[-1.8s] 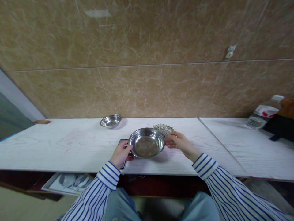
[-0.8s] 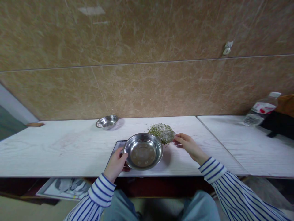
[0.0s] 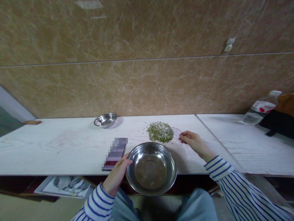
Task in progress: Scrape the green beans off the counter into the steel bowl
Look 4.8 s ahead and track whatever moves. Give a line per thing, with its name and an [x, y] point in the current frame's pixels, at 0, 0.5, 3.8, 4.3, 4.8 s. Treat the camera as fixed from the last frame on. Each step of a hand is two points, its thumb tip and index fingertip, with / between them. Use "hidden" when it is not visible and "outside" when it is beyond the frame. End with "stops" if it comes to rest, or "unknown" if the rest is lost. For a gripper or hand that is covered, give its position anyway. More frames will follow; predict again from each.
large steel bowl: [151, 168] [153, 187] hidden hidden hidden
clear plastic scraper: [174, 134] [169, 133] [159, 138] stops
left hand: [132, 160]/[138, 153] [132, 170]/[138, 164] unknown
right hand: [178, 136]/[179, 138] [174, 137]/[173, 138] [164, 139]/[162, 140] stops

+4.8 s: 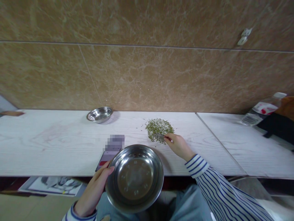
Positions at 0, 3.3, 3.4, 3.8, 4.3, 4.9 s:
large steel bowl: hidden hidden [145, 206] [143, 197] [143, 192] [142, 185]
clear plastic scraper: [159, 136] [156, 139] [155, 140] [155, 141] [155, 141] [160, 137]

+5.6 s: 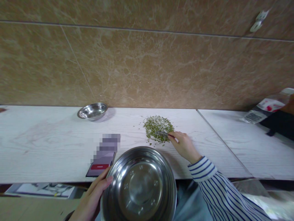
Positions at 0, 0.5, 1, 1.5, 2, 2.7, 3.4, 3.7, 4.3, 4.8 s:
large steel bowl: [139, 186] [138, 186] [139, 187] [140, 190] [142, 194] [140, 204] [138, 215] [137, 213] [139, 208] [140, 209]
clear plastic scraper: [162, 134] [163, 139] [164, 139] [164, 139] [164, 139] [161, 141] [160, 143] [161, 141] [158, 142] [156, 140]
left hand: [109, 174]/[114, 165] [109, 173]/[114, 164] [110, 174]/[114, 166] [110, 176]/[115, 166] [110, 181]/[116, 173] unknown
right hand: [170, 136]/[167, 136] [170, 140]/[167, 140] [171, 140]/[168, 141] [171, 140]/[168, 141] [171, 141]/[167, 140] [170, 143]/[166, 142] [169, 144]/[165, 143] [169, 143]/[166, 142] [166, 143]/[162, 143] [163, 141]/[160, 141]

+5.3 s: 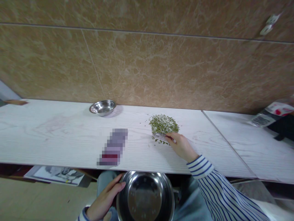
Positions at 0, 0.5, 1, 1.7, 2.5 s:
large steel bowl: [145, 198] [146, 198] [148, 197] [152, 196] [151, 197]
clear plastic scraper: [160, 136] [159, 138] [160, 142] [168, 140] [159, 148]
small batch of green beans: [160, 142] [160, 142] [160, 145] [162, 146] [158, 152]
left hand: [122, 181]/[126, 173] [123, 179]/[126, 172] [126, 178]/[128, 171] [130, 177]/[131, 171] [130, 179]/[131, 172]
right hand: [167, 137]/[163, 137] [165, 137]/[162, 138] [167, 140]/[164, 141] [175, 143]/[172, 143] [166, 151]/[164, 151]

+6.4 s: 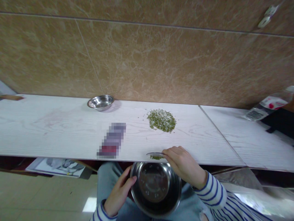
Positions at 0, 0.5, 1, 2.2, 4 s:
large steel bowl: [156, 187] [157, 186] hidden [153, 189] [152, 198]
clear plastic scraper: [155, 155] [164, 147] [159, 153] [153, 158] [170, 144]
small batch of green beans: [157, 158] [157, 158] [156, 159] [153, 161] [157, 185]
right hand: [165, 156]/[161, 155] [172, 152]/[168, 151] [167, 159]/[164, 158] [163, 161]/[158, 160] [180, 147]/[176, 146]

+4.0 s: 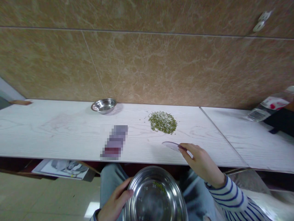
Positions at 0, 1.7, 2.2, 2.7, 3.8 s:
large steel bowl: [154, 199] [149, 171] hidden hidden [138, 163]
clear plastic scraper: [171, 145] [174, 129] [179, 125] [184, 123] [172, 129]
small batch of green beans: [159, 186] [152, 155] hidden hidden [142, 149]
left hand: [133, 187]/[138, 179] [123, 161]/[124, 156] unknown
right hand: [181, 148]/[177, 147] [182, 132]/[178, 132] [187, 129]/[184, 129] [191, 125]/[188, 125] [178, 130]/[174, 130]

